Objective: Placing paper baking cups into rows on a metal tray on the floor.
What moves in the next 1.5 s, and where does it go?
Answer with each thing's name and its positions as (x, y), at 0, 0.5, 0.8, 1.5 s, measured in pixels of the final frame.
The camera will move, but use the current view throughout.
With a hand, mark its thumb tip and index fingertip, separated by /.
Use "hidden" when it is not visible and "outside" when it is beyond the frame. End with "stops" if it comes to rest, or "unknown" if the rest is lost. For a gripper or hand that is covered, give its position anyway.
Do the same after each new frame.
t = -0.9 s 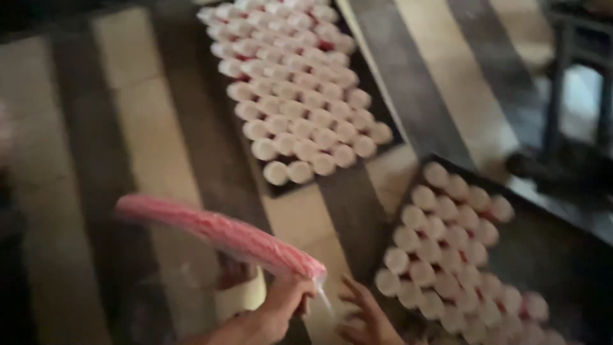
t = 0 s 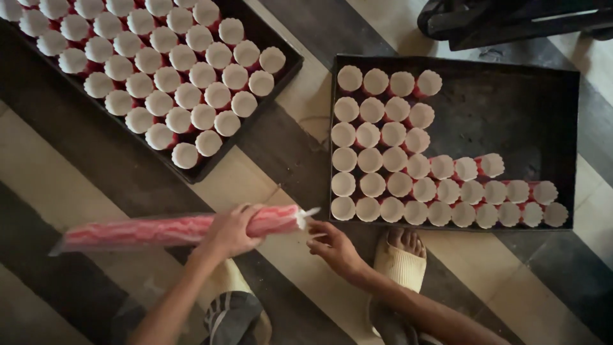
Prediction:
plastic-wrapped stack of red baking cups: (184, 230) (196, 231) (197, 236) (203, 242)
left hand: (259, 241)/(261, 205) (305, 255)/(306, 213) (313, 247)/(302, 222) (312, 244)/(307, 238)
right hand: (309, 242)/(308, 231) (301, 251)/(299, 240) (310, 248)/(306, 247) (315, 247)/(316, 248)

